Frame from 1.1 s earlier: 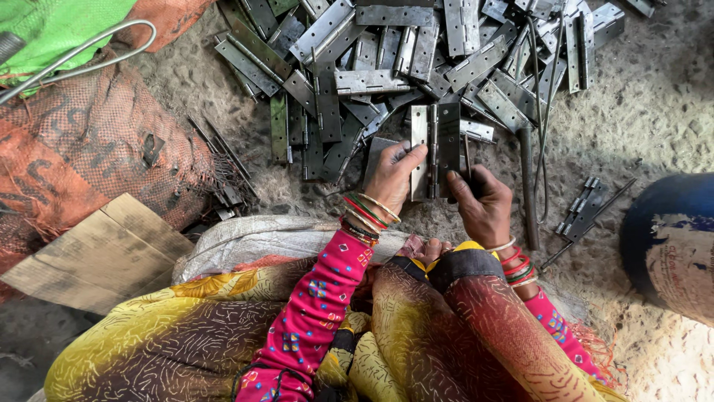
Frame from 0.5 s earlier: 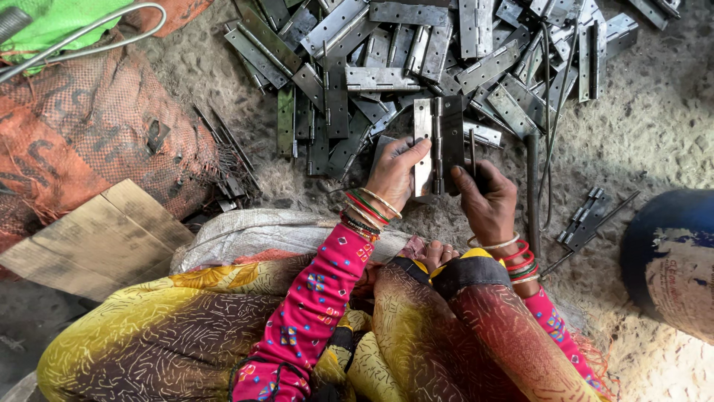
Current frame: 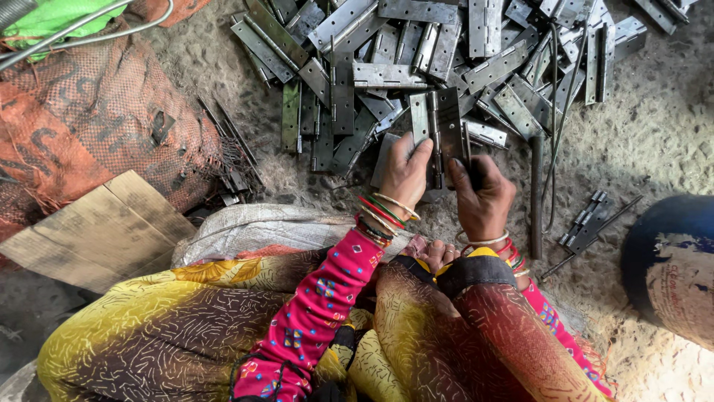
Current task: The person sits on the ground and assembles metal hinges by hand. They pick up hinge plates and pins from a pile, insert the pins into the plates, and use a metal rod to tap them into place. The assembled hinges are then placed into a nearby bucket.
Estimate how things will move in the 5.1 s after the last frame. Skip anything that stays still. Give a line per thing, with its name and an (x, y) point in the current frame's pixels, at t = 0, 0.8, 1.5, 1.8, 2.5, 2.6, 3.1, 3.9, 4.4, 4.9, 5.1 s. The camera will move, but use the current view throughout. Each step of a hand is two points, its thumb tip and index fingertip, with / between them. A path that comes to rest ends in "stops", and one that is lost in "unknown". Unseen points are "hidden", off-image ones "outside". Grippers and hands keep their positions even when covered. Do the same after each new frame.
silver hinge plate: (422, 132) (415, 145) (402, 137) (402, 138) (419, 136) (417, 135) (438, 129) (495, 135) (496, 136) (511, 139) (515, 138)
dark hinge plate: (448, 136) (444, 135) (427, 123) (427, 124) (447, 127) (446, 126) (470, 127) (519, 137) (519, 136) (535, 138) (538, 138)
thin metal hinge pin: (466, 147) (478, 146) (442, 187) (442, 187) (448, 187) (447, 185) hidden hidden hidden hidden hidden
thick metal rod: (537, 198) (537, 198) (537, 198) (537, 198) (537, 198) (537, 198) (537, 198) (537, 198) (543, 185) outside (607, 145)
left hand: (429, 143)/(434, 140) (431, 146)/(433, 134) (426, 147)/(437, 122) (427, 147)/(437, 122) (437, 153)/(449, 128) (437, 153)/(451, 125) (457, 149)/(453, 134) (495, 142)/(506, 117) (493, 147)/(504, 123) (498, 152)/(518, 124) (502, 148)/(520, 124)
right hand: (454, 161)/(461, 168) (476, 164)/(465, 163) (450, 210)/(450, 205) (451, 211)/(449, 208) (462, 201)/(451, 212) (459, 202)/(449, 212) (457, 177)/(461, 169) (477, 163)/(480, 158) (535, 223)/(558, 226) outside (620, 233)/(656, 193)

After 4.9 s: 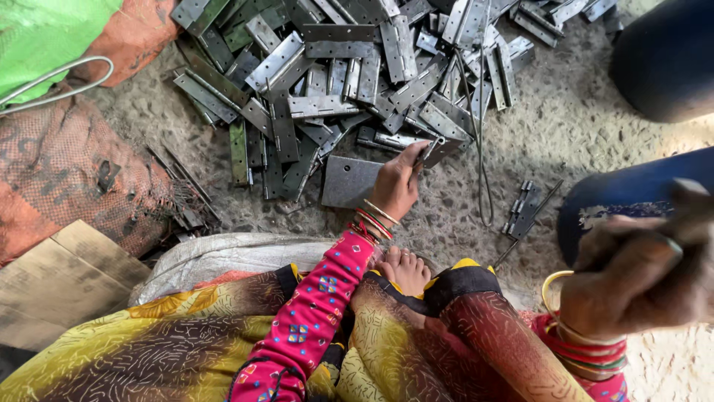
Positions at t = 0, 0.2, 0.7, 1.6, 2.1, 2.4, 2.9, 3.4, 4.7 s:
silver hinge plate: (425, 154) (427, 154) (426, 170) (420, 165) (415, 168) (420, 171) (378, 149) (344, 160) (368, 174)
dark hinge plate: (444, 152) (446, 151) (449, 160) (444, 154) (435, 155) (436, 157) (397, 132) (364, 142) (441, 163)
thin metal hinge pin: hidden hidden hidden hidden hidden hidden hidden (395, 191) (422, 215)
thick metal rod: (683, 223) (488, 152) (690, 180) (580, 130) (602, 144) (674, 154) (468, 169) (459, 188) (459, 188)
left hand: (418, 167)/(427, 141) (420, 163)/(428, 141) (439, 168)/(436, 145) (432, 162)/(429, 149) (430, 158)/(432, 145) (431, 163)/(434, 148) (393, 147)/(402, 136) (332, 127)/(360, 120) (348, 132)/(392, 138)
right hand: (657, 246)/(654, 210) (508, 221)/(528, 185) (628, 235)/(645, 192) (558, 228)/(587, 195) (561, 251)/(605, 212) (590, 274)/(630, 235) (463, 211)/(477, 188) (407, 209)/(405, 199) (453, 191)/(445, 189)

